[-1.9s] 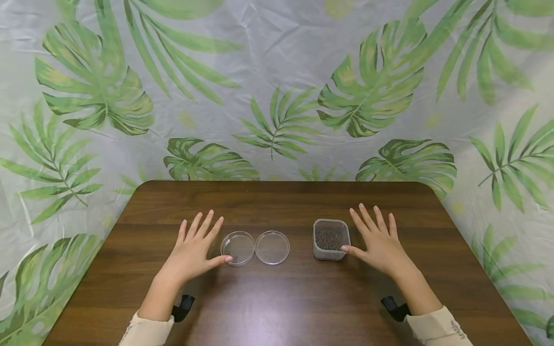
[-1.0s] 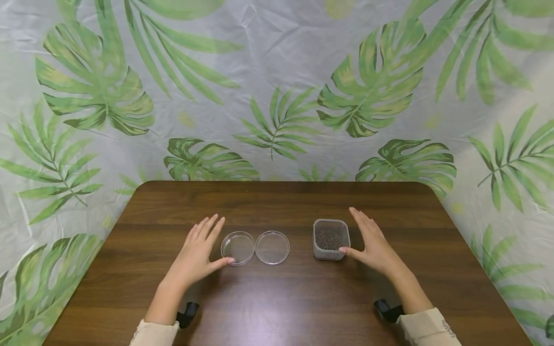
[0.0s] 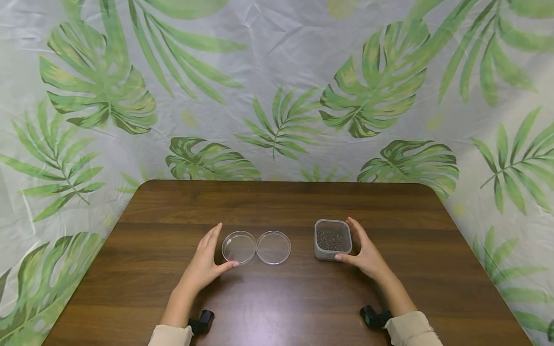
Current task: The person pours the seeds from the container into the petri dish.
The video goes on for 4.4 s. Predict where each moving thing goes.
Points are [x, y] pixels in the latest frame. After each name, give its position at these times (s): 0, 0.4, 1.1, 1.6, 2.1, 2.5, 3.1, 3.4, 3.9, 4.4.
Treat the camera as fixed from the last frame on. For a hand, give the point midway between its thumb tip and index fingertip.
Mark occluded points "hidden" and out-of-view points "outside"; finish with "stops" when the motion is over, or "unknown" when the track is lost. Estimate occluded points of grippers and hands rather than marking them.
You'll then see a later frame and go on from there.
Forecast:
clear square plastic seed container: [332, 239] [332, 239] [332, 239] [332, 237] [333, 232] [328, 228] [312, 225] [303, 224] [286, 226] [276, 225]
right hand: [345, 236] [344, 237] [343, 237] [342, 235] [342, 230] [337, 226] [321, 222] [312, 221] [295, 224] [285, 224]

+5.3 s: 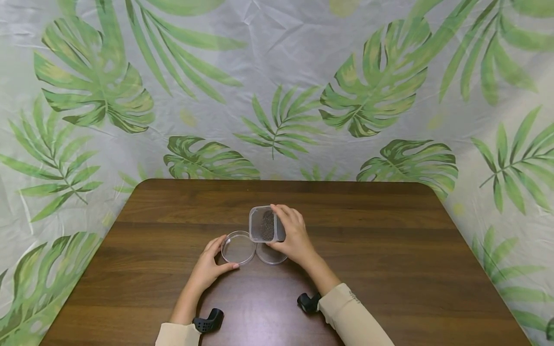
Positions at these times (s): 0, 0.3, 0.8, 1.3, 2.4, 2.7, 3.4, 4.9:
clear square plastic seed container: [267, 225] [264, 226] [261, 227] [259, 228] [257, 227] stops
right hand: [273, 224] [271, 226] [267, 228] [262, 228] stops

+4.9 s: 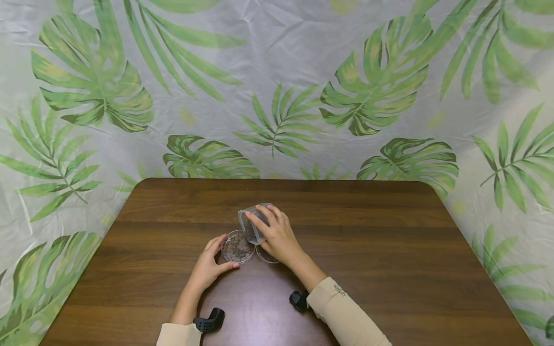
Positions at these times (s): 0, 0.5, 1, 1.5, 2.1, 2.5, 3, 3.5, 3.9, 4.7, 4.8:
clear square plastic seed container: [255, 224] [255, 223] [256, 224] [258, 225] [260, 223] [263, 221] [269, 220] [277, 218] [288, 218] [317, 220] [321, 221]
right hand: [258, 226] [259, 227] [259, 227] [264, 224] [268, 222] [272, 220] [279, 218] [288, 216] [299, 216] [327, 219] [331, 220]

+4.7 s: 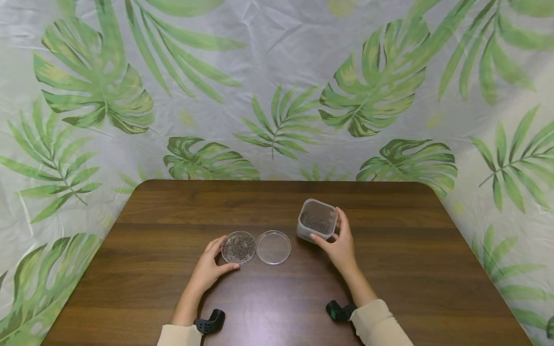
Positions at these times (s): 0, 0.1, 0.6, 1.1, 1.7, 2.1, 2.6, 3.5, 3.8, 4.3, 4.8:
clear square plastic seed container: [317, 221] [321, 222] [335, 225] [341, 229] stops
right hand: [327, 220] [331, 221] [346, 225] [351, 229] [353, 230] [355, 229] [351, 228] [312, 237] [302, 239] [290, 241] [285, 243]

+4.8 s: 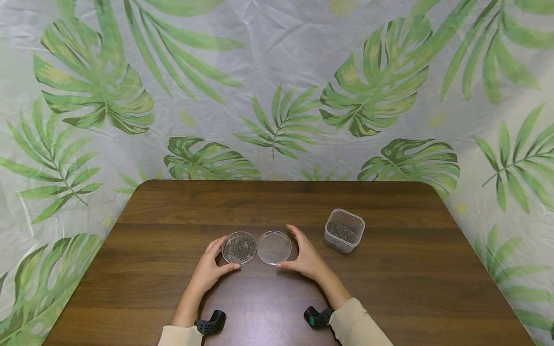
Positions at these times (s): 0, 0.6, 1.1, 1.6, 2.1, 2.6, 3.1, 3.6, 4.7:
clear round petri dish lid: [274, 248] [274, 248] [274, 248] [275, 249] [274, 248] [271, 247] [266, 245] [261, 245] [255, 243]
right hand: [285, 243] [282, 245] [280, 246] [280, 246] [279, 244] [275, 242] [267, 239] [263, 237] [258, 236]

